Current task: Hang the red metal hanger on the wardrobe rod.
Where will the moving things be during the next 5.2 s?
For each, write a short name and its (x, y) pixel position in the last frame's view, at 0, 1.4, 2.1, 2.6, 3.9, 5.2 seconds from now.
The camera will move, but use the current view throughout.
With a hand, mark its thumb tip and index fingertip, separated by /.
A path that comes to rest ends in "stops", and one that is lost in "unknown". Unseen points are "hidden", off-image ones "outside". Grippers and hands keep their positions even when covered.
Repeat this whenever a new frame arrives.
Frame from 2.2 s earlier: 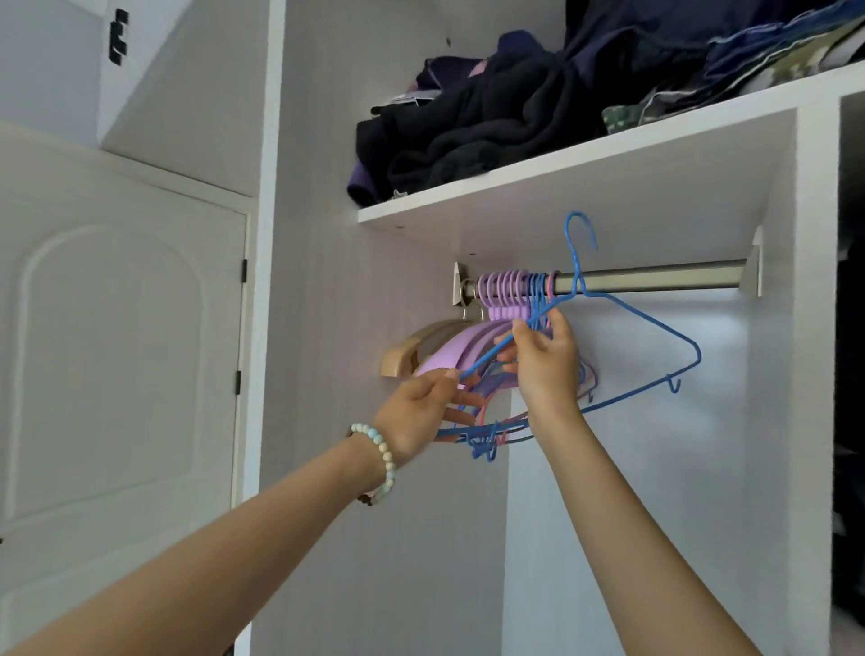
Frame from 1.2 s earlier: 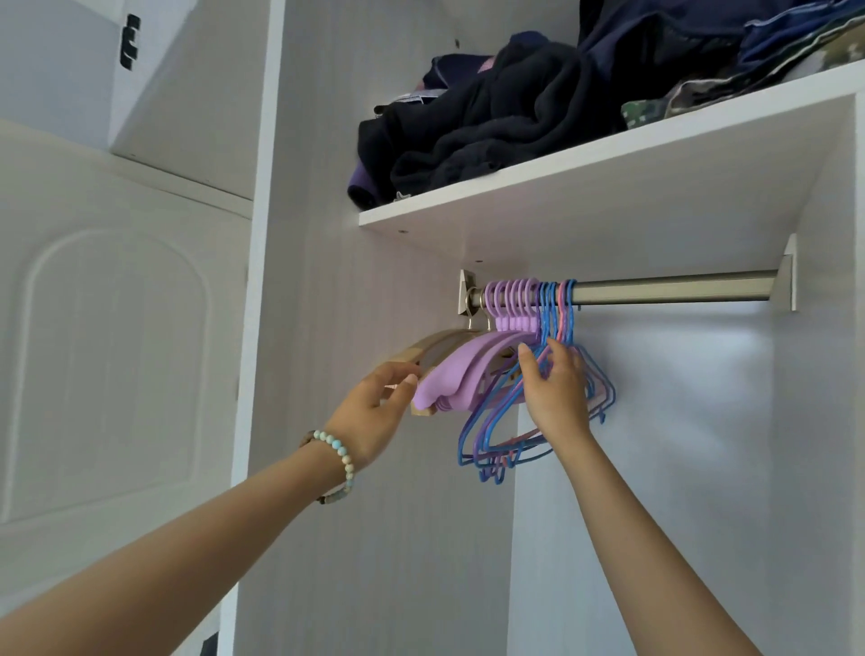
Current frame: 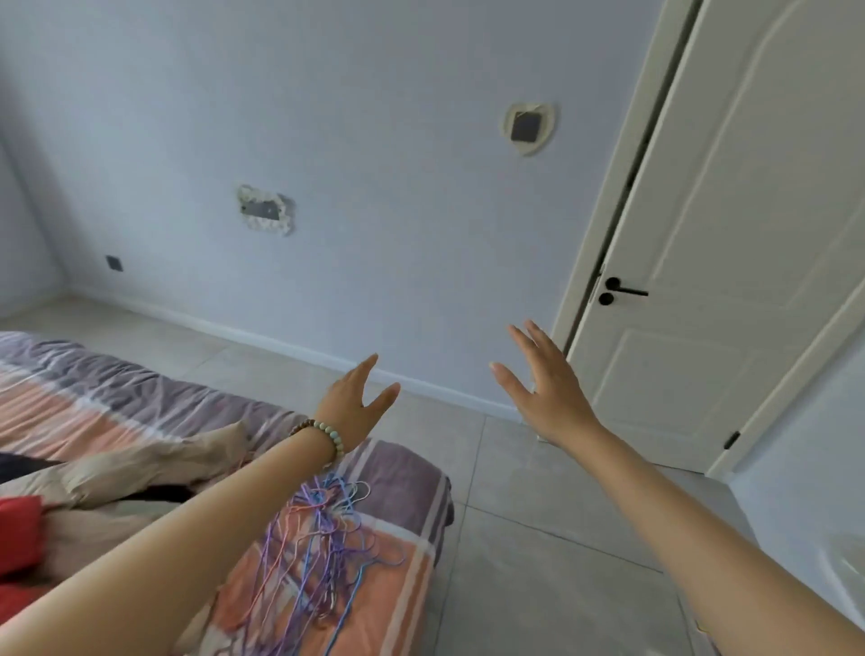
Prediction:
red metal hanger: hidden (256, 519) (279, 501) (305, 460) hidden hidden
left hand: (397, 384)/(374, 351) (267, 565)/(225, 574) (277, 537)/(246, 541) (271, 502)/(276, 501) unknown
right hand: (494, 362)/(508, 321) (307, 508)/(333, 487) (297, 512)/(312, 495) (307, 478)/(311, 471) unknown

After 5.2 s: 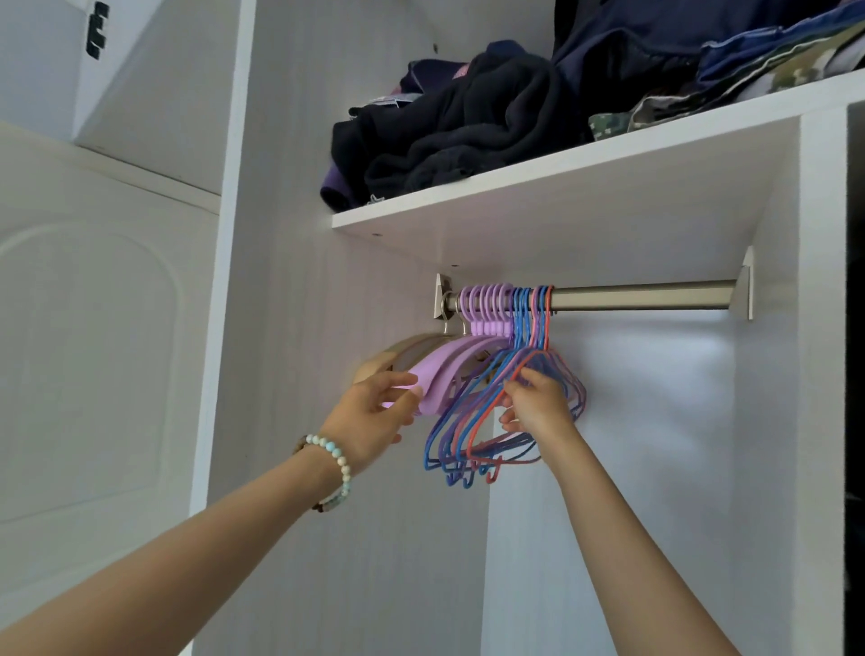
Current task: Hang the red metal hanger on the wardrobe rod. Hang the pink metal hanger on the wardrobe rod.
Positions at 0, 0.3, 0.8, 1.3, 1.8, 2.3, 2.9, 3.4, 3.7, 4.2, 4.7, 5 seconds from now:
red metal hanger: (524, 402) (536, 410) (508, 408) stops
left hand: (419, 383)/(420, 374) (376, 392)/(376, 380) outside unknown
right hand: (508, 382)/(500, 377) (486, 369)/(512, 352) (35, 406)/(106, 352) unknown

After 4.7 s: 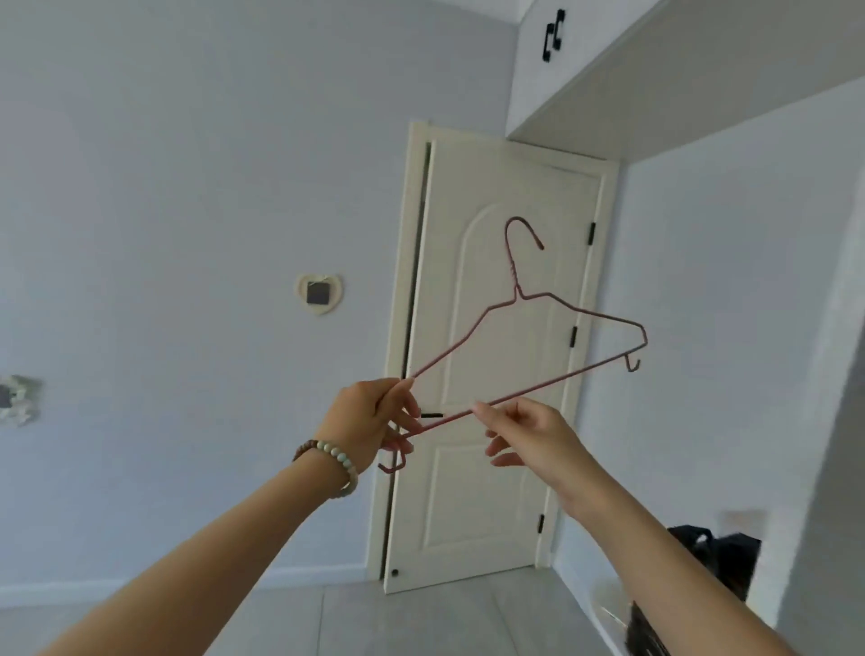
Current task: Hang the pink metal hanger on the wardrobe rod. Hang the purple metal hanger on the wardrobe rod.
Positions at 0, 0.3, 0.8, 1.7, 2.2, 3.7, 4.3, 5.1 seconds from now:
pink metal hanger: (518, 352) (686, 336) (713, 340) outside outside hidden hidden hidden
left hand: (407, 379)/(415, 415) (540, 338)/(541, 377) (530, 337)/(530, 379) outside outside (541, 427)/(510, 383) outside outside
right hand: (475, 402)/(485, 425) (700, 347)/(686, 339) (597, 325)/(580, 325) outside outside (635, 402)/(636, 364) outside/(148, 648) outside

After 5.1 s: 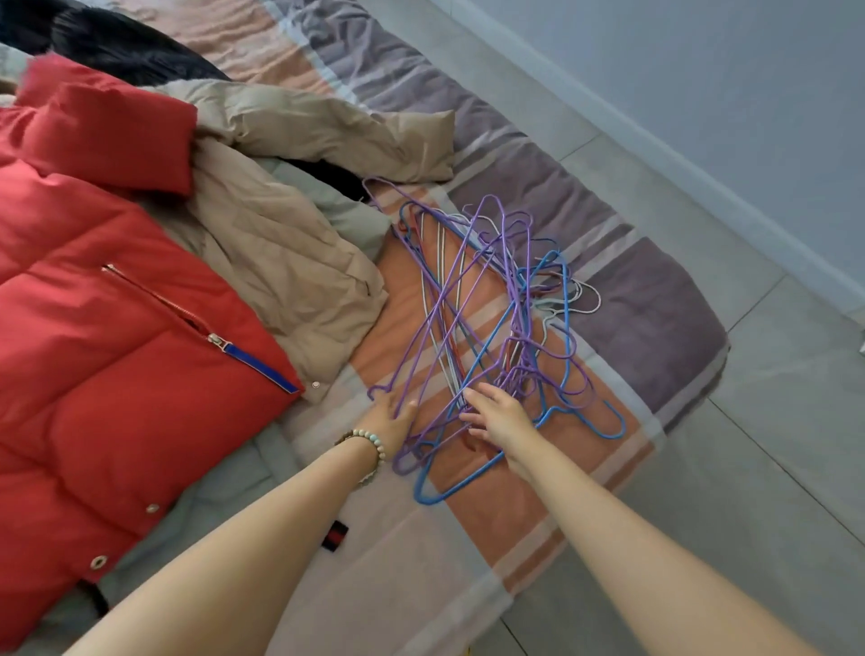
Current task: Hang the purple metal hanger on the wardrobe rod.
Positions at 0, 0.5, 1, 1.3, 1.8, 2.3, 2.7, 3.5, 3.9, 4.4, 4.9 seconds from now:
purple metal hanger: (466, 318) (471, 322) (756, 251) hidden hidden hidden hidden hidden hidden hidden hidden
left hand: (416, 400)/(394, 393) (416, 410)/(413, 414) (464, 315)/(492, 362) unknown
right hand: (463, 392)/(476, 385) (436, 423)/(439, 411) (510, 348)/(549, 344) unknown

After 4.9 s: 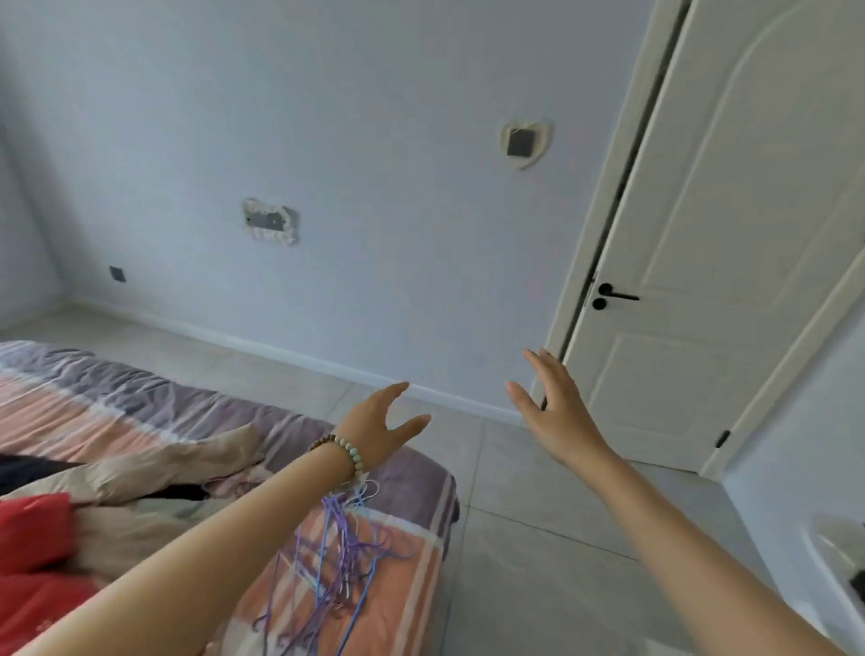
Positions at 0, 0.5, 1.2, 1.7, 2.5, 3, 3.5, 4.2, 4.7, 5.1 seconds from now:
purple metal hanger: (314, 575) (314, 575) (308, 548) (313, 541) (627, 374) hidden hidden hidden hidden hidden
left hand: (430, 414)/(409, 378) (274, 574)/(245, 565) (274, 618)/(261, 639) (274, 612)/(287, 615) (480, 396)/(493, 404) outside unknown
right hand: (507, 381)/(522, 346) (352, 546)/(364, 517) (316, 613)/(324, 607) (315, 586)/(312, 586) (513, 364)/(509, 365) outside unknown

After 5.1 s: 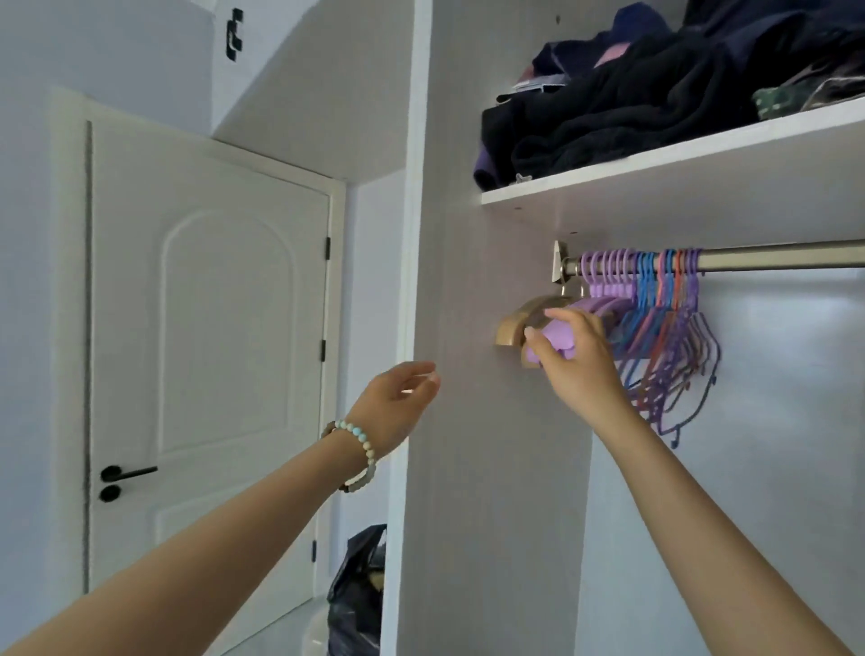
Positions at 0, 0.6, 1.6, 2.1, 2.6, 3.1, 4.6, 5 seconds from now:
purple metal hanger: hidden hidden hidden hidden hidden outside (736, 356) (730, 348)
left hand: (435, 373)/(437, 360) outside unknown
right hand: (528, 334)/(542, 318) outside unknown

